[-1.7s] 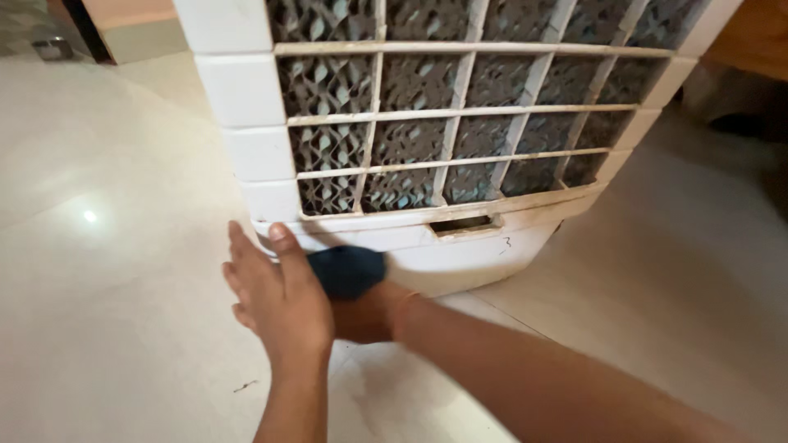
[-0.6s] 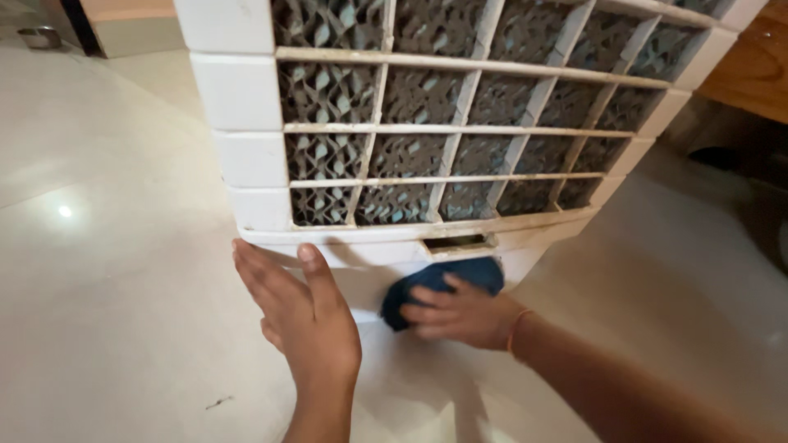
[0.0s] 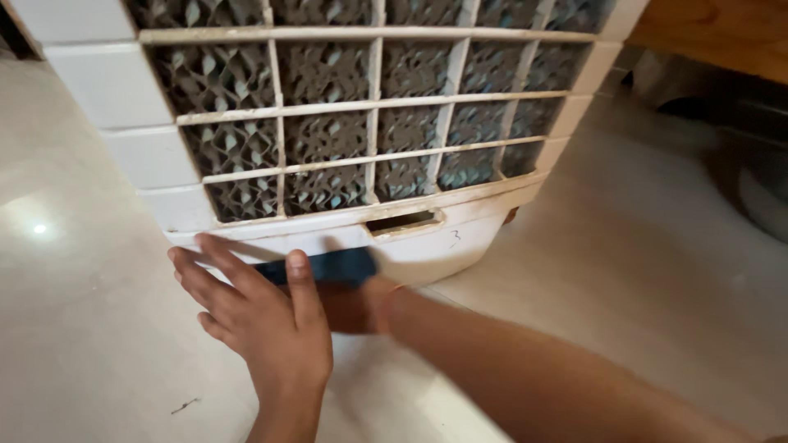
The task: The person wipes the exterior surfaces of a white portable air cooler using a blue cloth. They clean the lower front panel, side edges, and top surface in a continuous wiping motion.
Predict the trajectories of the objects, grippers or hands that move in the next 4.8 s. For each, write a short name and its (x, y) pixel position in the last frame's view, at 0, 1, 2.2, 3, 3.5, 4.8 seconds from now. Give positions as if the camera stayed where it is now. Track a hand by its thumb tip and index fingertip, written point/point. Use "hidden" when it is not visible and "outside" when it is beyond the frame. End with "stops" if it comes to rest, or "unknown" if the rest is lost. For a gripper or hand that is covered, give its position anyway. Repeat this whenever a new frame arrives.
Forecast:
blue cloth: (332, 267) (523, 231) (544, 225) (532, 222) (459, 253) (538, 302)
left hand: (298, 255)/(201, 241) (475, 287)/(461, 208) (476, 296)/(470, 212) (483, 296)/(470, 212) (476, 300)/(469, 212) (509, 294)/(460, 231)
right hand: (336, 324)/(309, 313) (530, 250)/(531, 206) (565, 224)/(575, 196) (552, 201)/(546, 196) (473, 262)/(478, 231) (563, 285)/(529, 256)

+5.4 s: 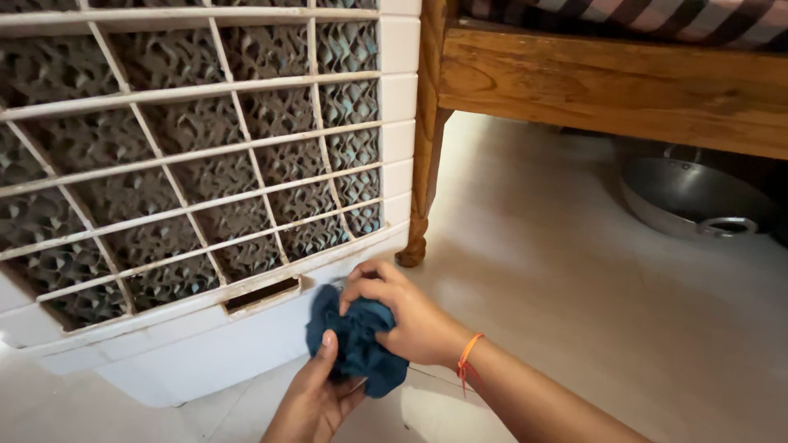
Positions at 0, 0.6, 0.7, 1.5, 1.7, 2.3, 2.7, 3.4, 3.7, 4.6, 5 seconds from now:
blue cloth: (357, 341) (329, 365) (323, 359) (373, 328) (330, 339) (324, 342) (310, 361) (336, 323) (322, 333) (320, 345) (355, 385)
left hand: (328, 333)/(352, 331) (309, 379)/(304, 371) (303, 380)/(301, 375) (355, 368)/(278, 320) (365, 368)/(308, 326) (289, 368)/(283, 351) (289, 366)/(287, 346) (349, 358)/(320, 332) (331, 338)/(334, 330) (310, 353)/(307, 337) (338, 407)/(330, 359)
right hand: (376, 332)/(346, 311) (390, 326)/(372, 301) (394, 331)/(376, 290) (390, 312)/(353, 293) (365, 335)/(324, 302) (378, 355)/(361, 281) (353, 418)/(323, 306) (367, 318)/(351, 287) (355, 357)/(328, 301) (366, 414)/(350, 383) (366, 356)/(348, 353)

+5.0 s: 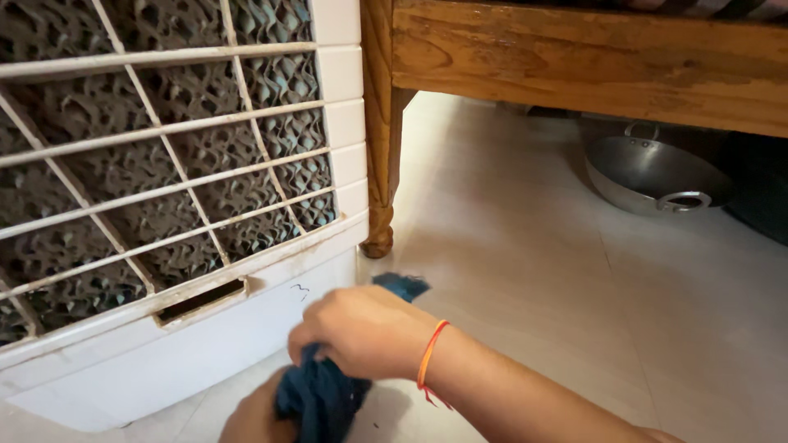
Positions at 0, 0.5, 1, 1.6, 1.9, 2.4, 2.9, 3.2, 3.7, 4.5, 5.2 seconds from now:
blue cloth: (323, 391) (276, 359) (315, 375) (292, 338) (269, 327) (281, 318) (269, 330) (303, 318) (368, 272) (301, 304) (307, 297)
left hand: (308, 414)/(300, 364) (294, 369)/(291, 350) (299, 395)/(290, 386) (270, 358)/(280, 340) (260, 359)/(268, 351) (277, 357)/(293, 354) (265, 362)/(286, 368) (304, 353)/(312, 357) (299, 355)/(284, 315) (292, 356)/(279, 305) (294, 355)/(271, 285)
right hand: (328, 363)/(308, 361) (342, 380)/(335, 377) (325, 345)/(309, 345) (308, 318)/(296, 316) (272, 335)/(274, 316) (288, 339)/(298, 285) (290, 375)/(269, 313) (325, 343)/(323, 295) (362, 291)/(383, 264) (300, 326)/(309, 290) (314, 307)/(324, 277)

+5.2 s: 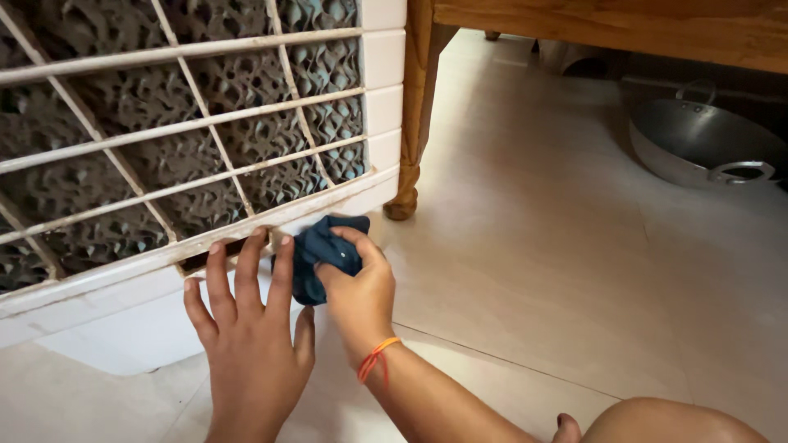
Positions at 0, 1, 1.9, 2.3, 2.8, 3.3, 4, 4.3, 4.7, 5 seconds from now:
blue cloth: (325, 255) (404, 201) (317, 252) (394, 220) (405, 221) (316, 284) (338, 244) (376, 201) (363, 213) (367, 210)
left hand: (310, 316)/(285, 241) (317, 316)/(278, 240) (320, 326)/(278, 235) (319, 325)/(277, 236) (317, 325)/(277, 237) (312, 314)/(281, 240) (295, 311)/(254, 235) (301, 317)/(262, 235) (305, 318)/(266, 236) (307, 318)/(266, 237)
right hand: (332, 265)/(343, 235) (404, 212)/(423, 182) (327, 273)/(330, 236) (391, 234)/(414, 209) (401, 237)/(420, 209) (329, 296)/(329, 262) (359, 245)/(373, 216) (371, 223)/(382, 186) (376, 233)/(386, 195) (366, 242)/(374, 199)

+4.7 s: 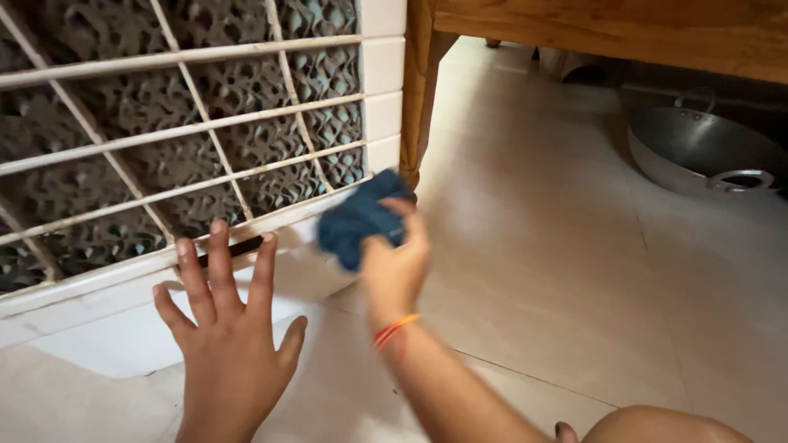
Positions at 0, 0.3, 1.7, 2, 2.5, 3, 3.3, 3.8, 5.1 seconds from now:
blue cloth: (362, 219) (366, 216) (344, 248) (331, 268) (329, 288) (371, 239) (308, 272) (309, 265) (135, 316)
left hand: (302, 323)/(266, 240) (305, 324)/(265, 242) (310, 326)/(280, 248) (313, 334)/(299, 255) (311, 336)/(298, 259) (309, 333)/(298, 257) (279, 327)/(286, 255) (222, 363)/(168, 275) outside
right hand: (375, 239)/(385, 202) (364, 248)/(373, 206) (345, 268)/(368, 230) (345, 279)/(352, 249) (325, 308)/(351, 270) (382, 252)/(392, 224) (317, 287)/(320, 252) (328, 267)/(336, 234) (151, 311)/(140, 305)

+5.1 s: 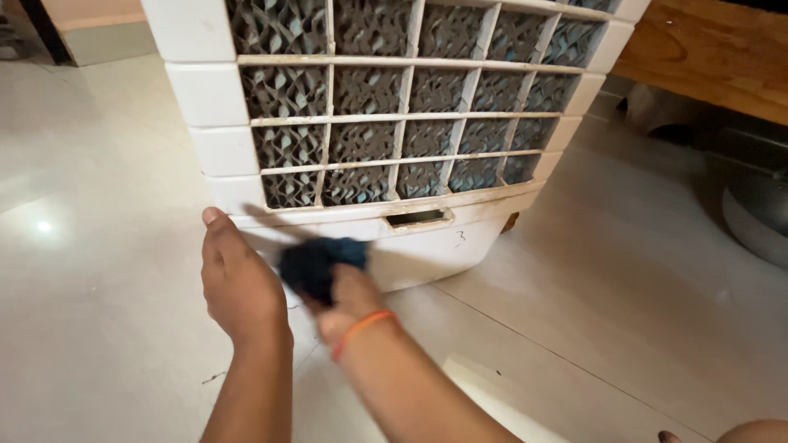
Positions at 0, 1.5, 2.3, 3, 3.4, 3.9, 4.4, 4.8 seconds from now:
blue cloth: (320, 267) (446, 252) (510, 238) (484, 251) (513, 235) (477, 242) (511, 230) (522, 231)
left hand: (215, 216)/(227, 220) (444, 297)/(446, 226) (467, 292)/(476, 219) (489, 286)/(504, 230) (493, 285)/(500, 229) (498, 285)/(499, 227) (493, 291)/(494, 228) (496, 287)/(498, 222)
right hand: (334, 265)/(323, 259) (467, 248)/(454, 238) (527, 242)/(517, 226) (494, 257)/(494, 235) (531, 236)/(522, 224) (496, 253)/(496, 234) (519, 241)/(526, 213) (539, 234)/(537, 209)

